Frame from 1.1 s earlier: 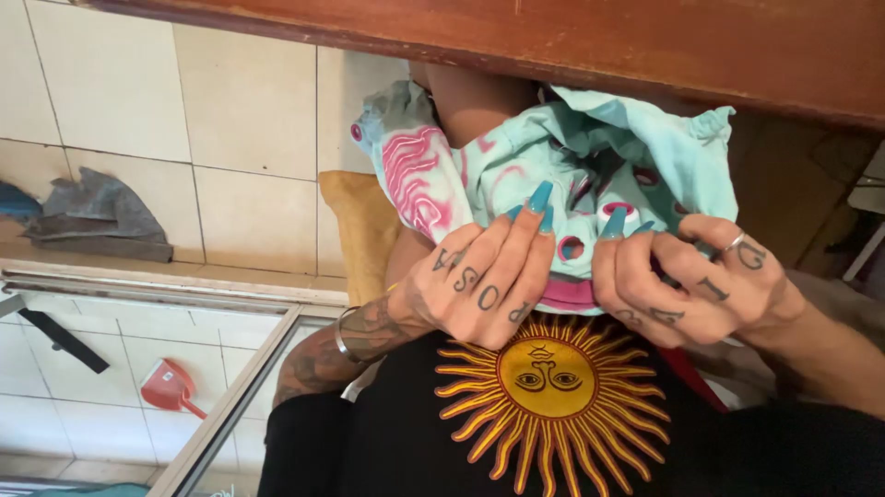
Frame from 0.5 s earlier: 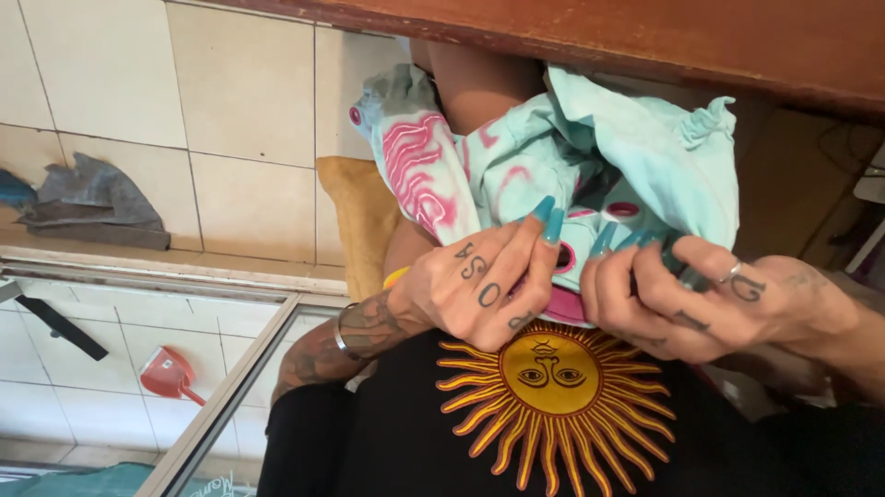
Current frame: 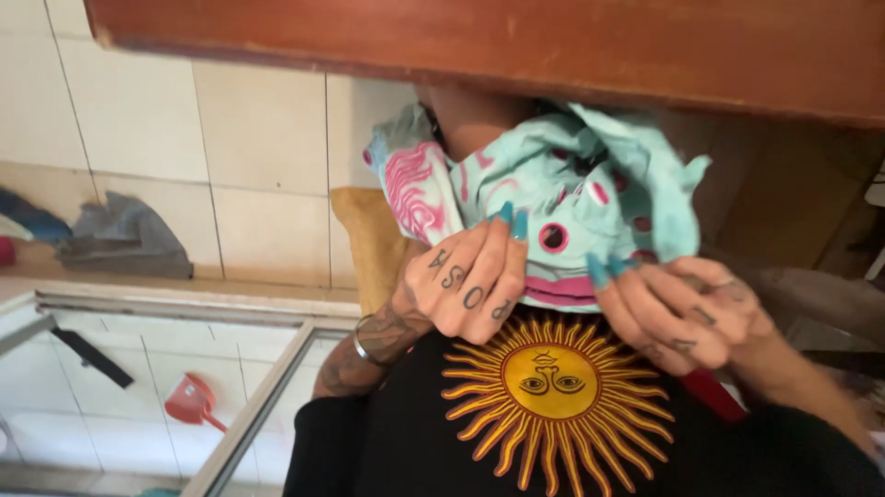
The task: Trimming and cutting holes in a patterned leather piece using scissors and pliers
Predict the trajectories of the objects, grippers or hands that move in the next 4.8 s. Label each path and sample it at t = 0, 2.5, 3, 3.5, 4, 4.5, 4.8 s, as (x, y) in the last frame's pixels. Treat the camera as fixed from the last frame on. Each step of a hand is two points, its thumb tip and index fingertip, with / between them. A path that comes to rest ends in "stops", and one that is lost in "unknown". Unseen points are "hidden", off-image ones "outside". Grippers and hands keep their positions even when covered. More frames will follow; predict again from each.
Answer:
mint and pink patterned fabric: (539, 193) (495, 162) (519, 172) (545, 181) (511, 172) (524, 167) (532, 166)
white plastic grommet ring: hidden hidden outside (597, 12) (562, 197) (557, 214) (557, 219)
left hand: (520, 241)/(516, 243) (483, 199)/(484, 184) (516, 212)/(517, 201) (513, 229)/(528, 204) (515, 252)/(511, 227) (529, 266)/(543, 230) (532, 258)/(546, 227)

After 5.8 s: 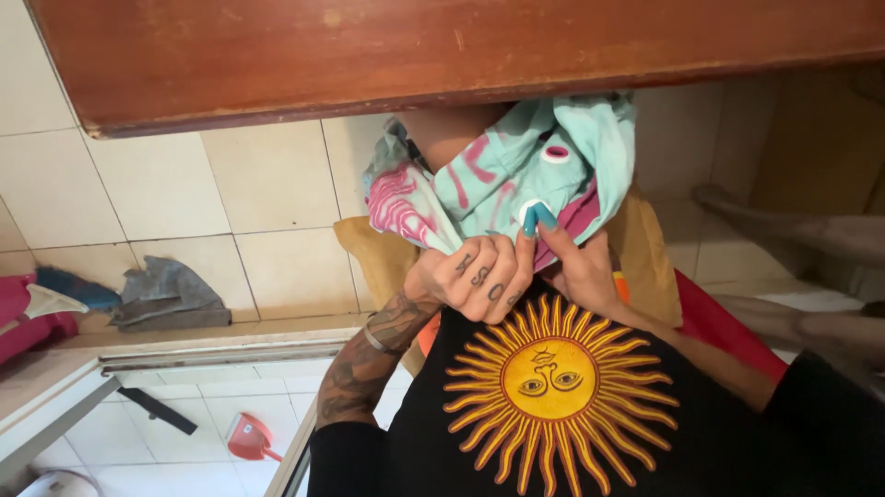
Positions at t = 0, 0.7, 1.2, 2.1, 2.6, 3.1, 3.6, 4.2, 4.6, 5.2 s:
white plastic grommet ring: (534, 215) (542, 218) (528, 213) (515, 210) (522, 206) (520, 214) (515, 207) (523, 207) stops
left hand: (525, 282)/(528, 237) (493, 270)/(467, 211) (514, 227)/(509, 215) (488, 210)/(496, 202) (491, 205)/(497, 201) (492, 204)/(497, 208) (491, 201)/(495, 199) (501, 196)/(507, 196) (503, 197)/(506, 201) (505, 212)/(504, 199)
right hand: (546, 219)/(547, 190) (547, 220)/(574, 170) (544, 223)/(571, 172) (535, 221)/(583, 179) (536, 219)/(598, 182) (535, 221)/(592, 178) (532, 200)/(577, 160) (539, 205)/(596, 173) (534, 197)/(587, 157) (536, 208)/(583, 173)

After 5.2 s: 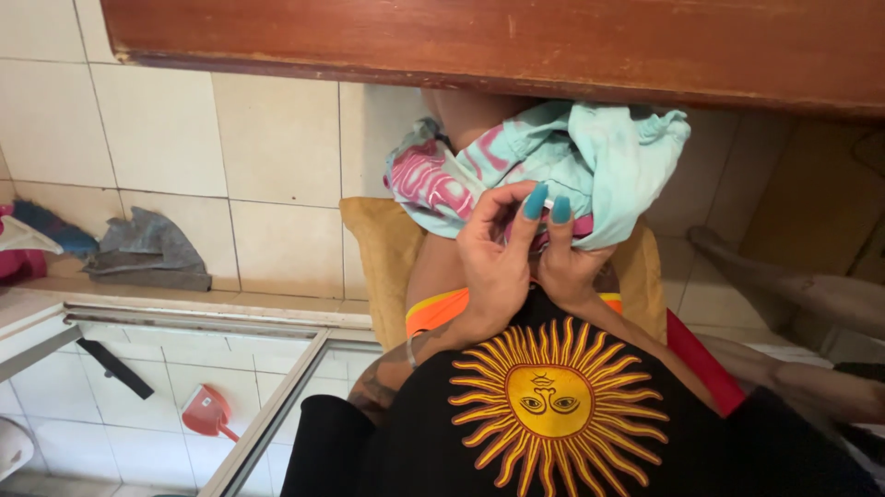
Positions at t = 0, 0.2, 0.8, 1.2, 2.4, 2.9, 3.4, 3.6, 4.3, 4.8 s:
left hand: (534, 205)/(535, 192) (526, 203)/(528, 196) (539, 201)/(537, 195) (544, 207)/(544, 198) (536, 194)/(538, 198) (529, 196)/(533, 197) (524, 185)/(527, 196) (531, 194)/(534, 198) stops
right hand: (557, 212)/(608, 183) (547, 222)/(595, 196) (551, 221)/(598, 191) (561, 199)/(602, 170) (568, 199)/(592, 165) (559, 205)/(602, 172) (544, 210)/(595, 178) (551, 212)/(594, 181) (553, 207)/(591, 180) (561, 202)/(565, 177)

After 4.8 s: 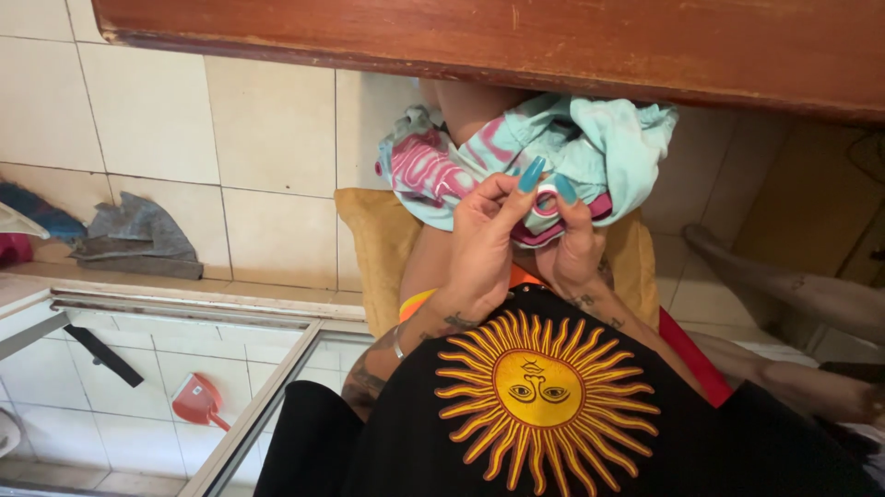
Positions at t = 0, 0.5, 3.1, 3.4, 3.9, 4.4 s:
mint and pink patterned fabric: (532, 156) (532, 162) (502, 155) (509, 153) (523, 152) (524, 158)
white plastic grommet ring: (546, 200) (551, 191) (491, 183) (517, 176) (518, 186) (515, 191)
red-handled needle-nose pliers: hidden hidden hidden (588, 255) (613, 255) (583, 265)
left hand: (533, 184)/(532, 191) (497, 257)/(494, 250) (487, 179)/(459, 146) (504, 177)/(484, 146) (507, 188)/(488, 153) (504, 199)/(491, 167)
right hand: (563, 196)/(567, 170) (568, 184)/(567, 156) (723, 50)/(695, 39) (589, 282)/(589, 256) (630, 265)/(633, 262) (583, 303)/(592, 274)

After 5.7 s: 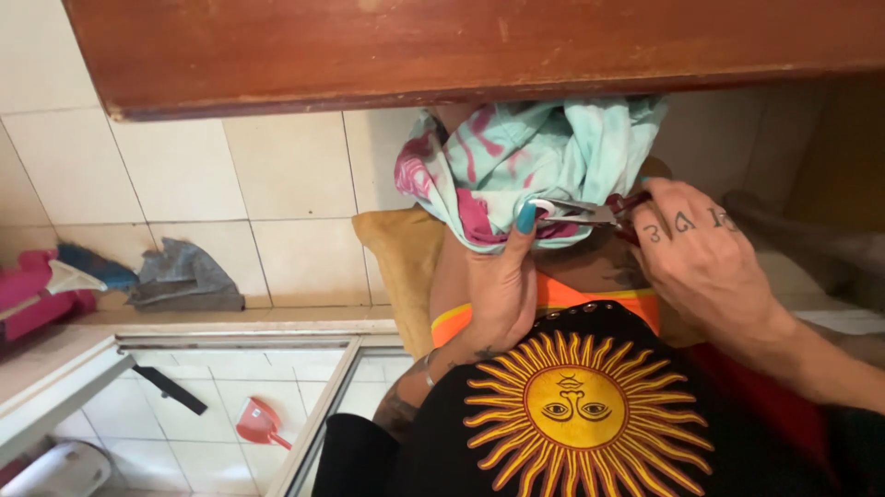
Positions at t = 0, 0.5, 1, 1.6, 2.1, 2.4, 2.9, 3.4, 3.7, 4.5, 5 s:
white plastic grommet ring: (541, 210) (546, 214) (552, 215) (549, 216) (550, 217) (548, 218) (550, 228) (551, 224) (557, 224) (558, 209) (550, 217)
red-handled needle-nose pliers: (614, 214) (632, 220) (640, 224) (632, 222) (628, 229) (626, 237) (622, 246) (614, 242) (622, 229) (622, 227) (647, 225)
left hand: (526, 215)/(489, 173) (534, 219)/(489, 175) (541, 220)/(486, 176) (539, 223)/(501, 177) (539, 222)/(499, 177) (535, 220)/(511, 182) (542, 217)/(512, 182) (540, 213)/(513, 178) (544, 217)/(510, 176) (534, 215)/(523, 181) (557, 229)/(546, 226)
right hand: (639, 224)/(651, 213) (676, 223)/(679, 222) (692, 219)/(696, 216) (674, 219)/(682, 227) (667, 239)/(670, 229) (641, 250)/(659, 241) (635, 251)/(662, 258) (634, 264)/(644, 247) (658, 233)/(662, 238) (632, 247)/(658, 246) (662, 255)/(684, 230)

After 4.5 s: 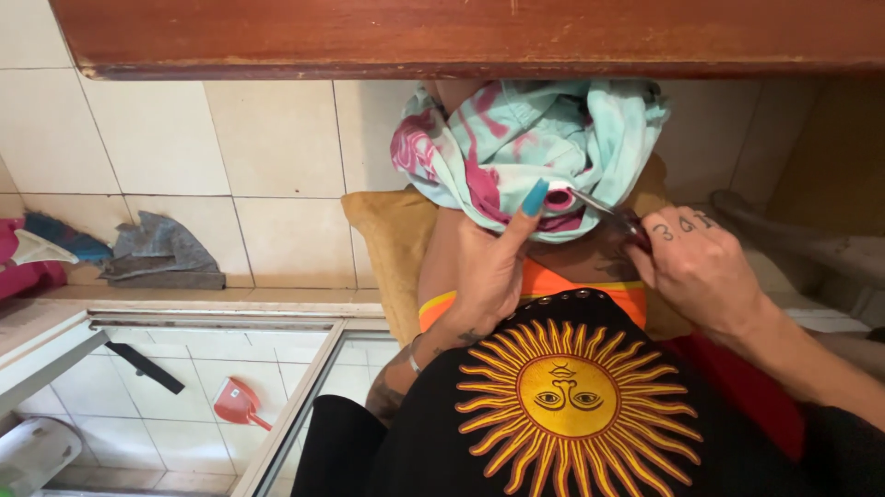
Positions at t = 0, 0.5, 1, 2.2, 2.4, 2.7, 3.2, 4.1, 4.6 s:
mint and pink patterned fabric: (530, 152) (518, 149) (506, 160) (500, 163) (513, 154) (524, 149) (548, 142) stops
white plastic grommet ring: (559, 196) (552, 204) (560, 222) (554, 214) (544, 181) (562, 181) (589, 167) (590, 171) (581, 177)
red-handled needle-nose pliers: (619, 218) (645, 217) (627, 189) (644, 176) (710, 166) (648, 231) (635, 230) (624, 224) (629, 216)
left hand: (535, 201)/(524, 166) (559, 216)/(547, 212) (549, 235)/(541, 228) (538, 212)/(514, 264) (512, 193)/(517, 170) (544, 179)/(537, 152) (571, 182)/(568, 158) (583, 180)/(560, 148) (574, 178)/(546, 141)
right hand: (628, 239)/(654, 239) (658, 248)/(682, 223) (666, 170)/(660, 161) (664, 197)/(674, 178) (707, 200)/(709, 162) (655, 266)/(656, 279) (621, 262)/(642, 277) (600, 245)/(628, 254) (616, 233)/(642, 240)

